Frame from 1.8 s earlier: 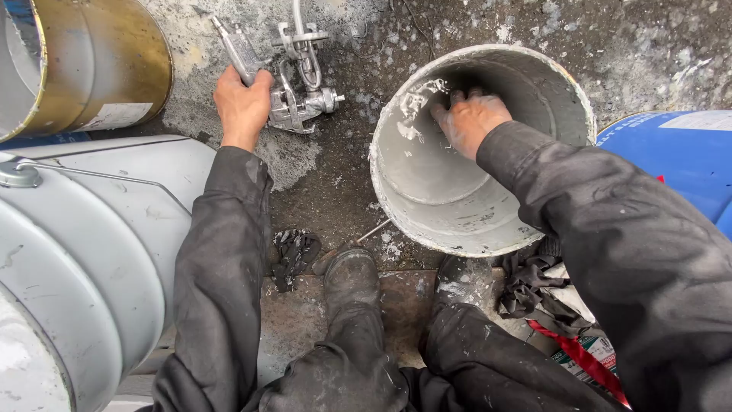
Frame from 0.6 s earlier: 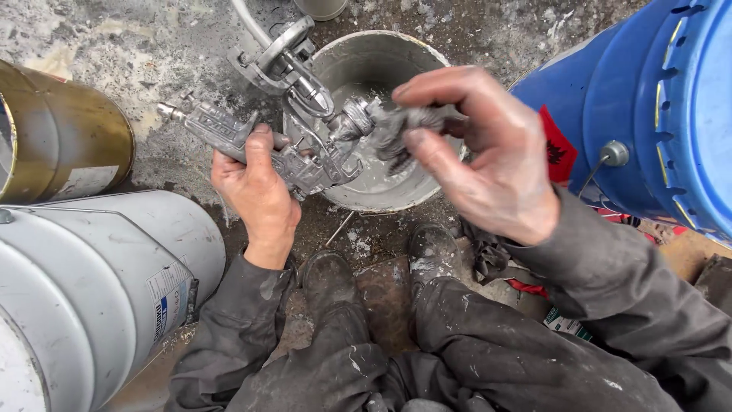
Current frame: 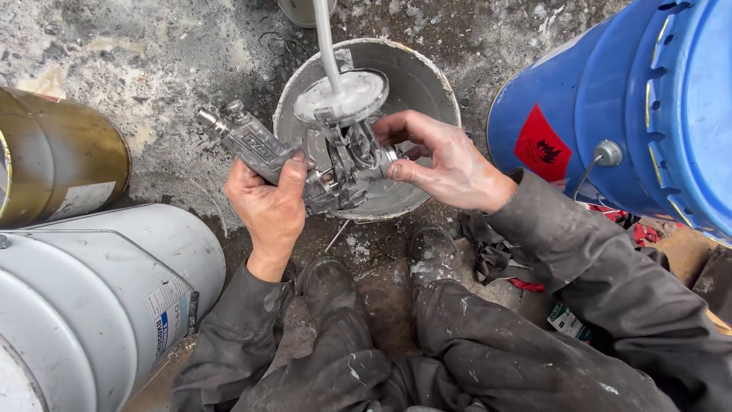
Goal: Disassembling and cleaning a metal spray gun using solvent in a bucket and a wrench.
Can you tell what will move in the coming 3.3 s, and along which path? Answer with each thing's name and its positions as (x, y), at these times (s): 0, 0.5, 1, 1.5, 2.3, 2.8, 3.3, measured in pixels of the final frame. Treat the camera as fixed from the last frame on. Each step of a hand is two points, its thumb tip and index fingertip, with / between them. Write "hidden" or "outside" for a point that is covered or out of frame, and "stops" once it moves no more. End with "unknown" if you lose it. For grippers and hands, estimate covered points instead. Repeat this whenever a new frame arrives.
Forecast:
metal spray gun body: (295, 169) (308, 174) (306, 168) (284, 170) (267, 168) (264, 169) (270, 170)
cup lid with siphon tube: (341, 97) (375, 120) (362, 103) (320, 81) (296, 76) (293, 75) (300, 82)
round metal air cap: (391, 160) (387, 185) (380, 169) (371, 150) (356, 144) (355, 142) (359, 147)
left hand: (298, 156)/(291, 157) (319, 161)/(308, 156) (300, 130)/(305, 131) (263, 128)/(264, 125) (239, 128)/(245, 130) (234, 129)/(240, 129) (242, 132)/(247, 131)
right hand: (382, 168)/(376, 131) (371, 205)/(401, 175) (378, 197)/(396, 180) (375, 147)/(391, 172) (361, 146)/(346, 130) (365, 151)/(340, 104) (371, 137)/(348, 95)

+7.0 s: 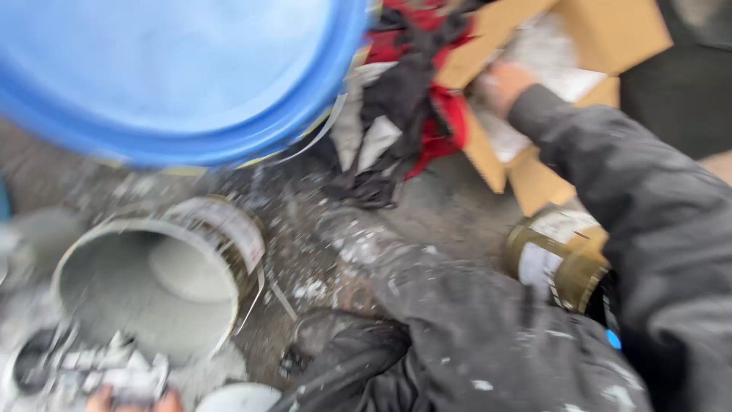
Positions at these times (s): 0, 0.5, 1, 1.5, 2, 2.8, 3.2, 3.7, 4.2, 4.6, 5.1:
metal spray gun body: (120, 380) (137, 325) (119, 349) (143, 371) (152, 369) (133, 380) (144, 372) (160, 369) (177, 342) (158, 325) (148, 328)
cup lid with siphon tube: (51, 360) (58, 272) (49, 297) (72, 307) (75, 306) (65, 323) (73, 322) (113, 303) (127, 283) (144, 280) (133, 290)
flat brass wrench: hidden hidden hidden (147, 313) (98, 342) (67, 352) (137, 303) (167, 317) (174, 311) (187, 313) (197, 299)
left hand: (174, 346)/(140, 333) (115, 323)/(105, 319) (99, 340)/(84, 344) (109, 351)/(107, 351) (121, 353)/(124, 353) (112, 356)/(110, 355) (124, 354)/(122, 350) (136, 345)/(133, 341) (146, 322)/(153, 305) (134, 310)/(136, 306) (117, 309)/(117, 308)
right hand: (482, 95)/(487, 91) (582, 111)/(582, 100) unknown

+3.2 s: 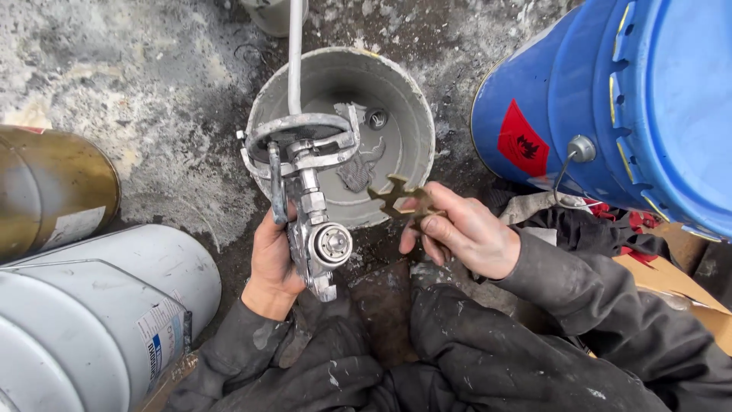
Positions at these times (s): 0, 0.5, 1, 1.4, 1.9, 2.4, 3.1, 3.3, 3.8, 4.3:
metal spray gun body: (303, 238) (329, 253) (338, 238) (336, 208) (328, 201) (329, 193) (303, 201) (311, 209) (270, 224) (276, 230)
cup lid with siphon tube: (299, 135) (355, 164) (359, 154) (394, 175) (382, 173) (368, 166) (332, 112) (332, 119) (327, 148) (299, 147)
flat brass wrench: (409, 199) (401, 228) (394, 223) (387, 231) (388, 224) (383, 213) (362, 198) (354, 205) (338, 205) (307, 206)
left hand: (300, 205)/(305, 201) (328, 213)/(327, 206) (341, 199)/(341, 186) (336, 178)/(336, 174) (330, 163)/(331, 163) (331, 163)/(327, 169) (289, 220)/(304, 143) (343, 246)/(318, 181) (281, 236)/(277, 196) (301, 233)/(285, 198)
right hand: (430, 220)/(407, 213) (409, 238)/(411, 227) (398, 238)/(400, 228) (369, 225)/(380, 231) (397, 231)/(378, 207) (403, 228)/(390, 195) (371, 230)/(383, 245) (378, 232)/(386, 239) (372, 244)/(364, 227) (338, 223)/(342, 213)

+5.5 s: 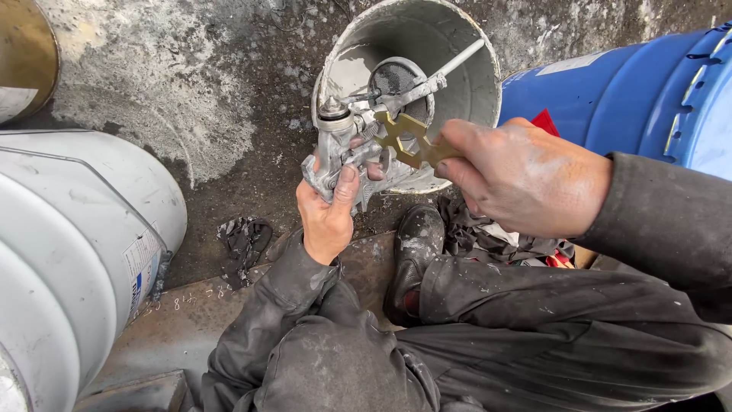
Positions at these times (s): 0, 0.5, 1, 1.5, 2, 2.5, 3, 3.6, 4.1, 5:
metal spray gun body: (337, 162) (341, 166) (336, 161) (310, 159) (317, 155) (336, 156) (351, 170) (353, 168) (347, 159) (345, 158)
cup lid with siphon tube: (403, 94) (404, 96) (398, 92) (375, 81) (387, 88) (406, 103) (449, 121) (415, 140) (394, 118) (388, 115)
flat brass wrench: (416, 143) (411, 137) (398, 140) (438, 170) (461, 204) (437, 201) (435, 219) stops
left hand: (355, 172)/(354, 139) (362, 176)/(361, 154) (344, 167)/(345, 142) (296, 156)/(308, 125) (294, 197)/(265, 129) (298, 162)/(321, 129) (316, 151)/(339, 118) (337, 153)/(354, 126) (336, 155)/(335, 115) (329, 147)/(336, 117)
right hand: (446, 168)/(455, 169) (442, 153)/(454, 164) (416, 170)/(421, 165) (465, 213)/(458, 178) (462, 225)/(473, 201) (438, 217)/(456, 213) (449, 153)/(450, 104) (393, 146)/(383, 99) (379, 148)/(379, 105) (377, 137)/(371, 97)

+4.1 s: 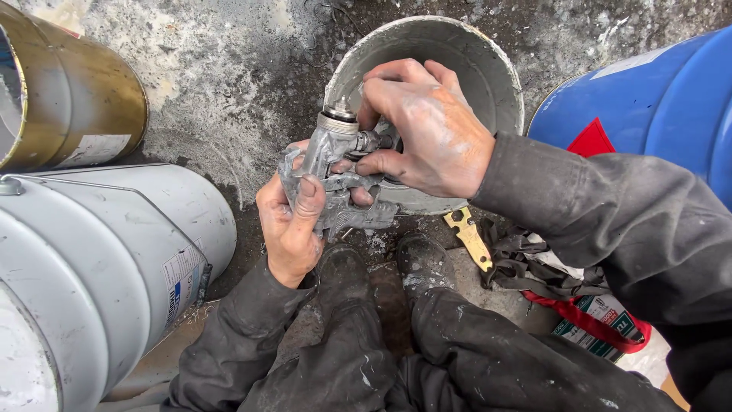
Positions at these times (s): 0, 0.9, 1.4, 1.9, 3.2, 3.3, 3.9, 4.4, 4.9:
metal spray gun body: (332, 185) (333, 184) (336, 184) (339, 186) (306, 214) (323, 216) (370, 211) (370, 228) (370, 220)
cup lid with siphon tube: (391, 143) (387, 140) (389, 156) (394, 145) (411, 152) stops
left hand: (315, 183)/(327, 144) (313, 175)/(331, 145) (316, 172)/(337, 146) (324, 172)/(341, 150) (253, 196)/(299, 161) (266, 196)/(315, 167) (344, 182)/(378, 173) (332, 169)/(381, 172) (341, 164)/(377, 172)
right hand: (378, 172)/(374, 133) (378, 160)/(367, 125) (379, 167)/(375, 141) (376, 172)/(377, 130) (426, 155)/(410, 122) (438, 147)/(432, 117) (487, 211)/(487, 190) (418, 197)/(426, 183) (419, 193)/(421, 172)

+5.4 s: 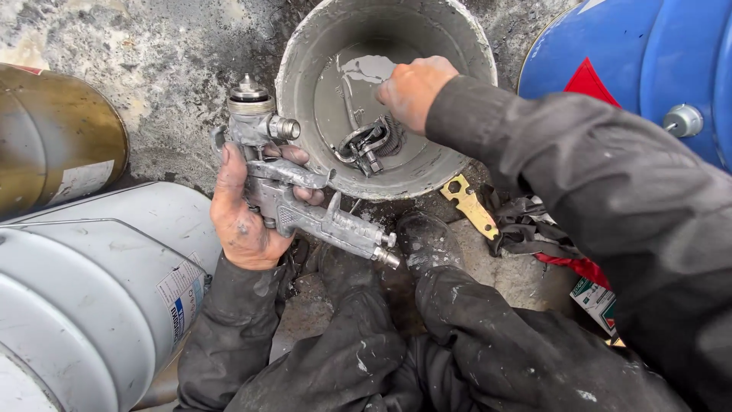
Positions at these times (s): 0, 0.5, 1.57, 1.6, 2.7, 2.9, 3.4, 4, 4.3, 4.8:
metal spray gun body: (286, 195) (303, 189) (335, 177) (338, 181) (341, 209) (343, 210) (339, 225) (336, 208) (325, 210) (328, 206)
flat brass wrench: (470, 206) (470, 206) (470, 190) (469, 193) (435, 172) (431, 178) (422, 209) (387, 166) (347, 156) (339, 159)
left hand: (228, 152)/(268, 145) (246, 135)/(290, 144) (323, 180)/(328, 147) (326, 183)/(333, 153) (356, 213)/(333, 190) (359, 215)/(332, 193) (362, 232)/(336, 217) (319, 196)/(329, 195) (284, 175)/(304, 189) (301, 155)/(307, 186)
right hand: (402, 110)/(401, 104) (405, 113)/(416, 115) (478, 208)/(493, 196) (477, 210)/(491, 199) (467, 211)/(462, 180) (467, 207)/(460, 178) (455, 204)/(430, 175) (416, 191)/(411, 179) (383, 178)/(385, 177) (374, 182)/(377, 186)

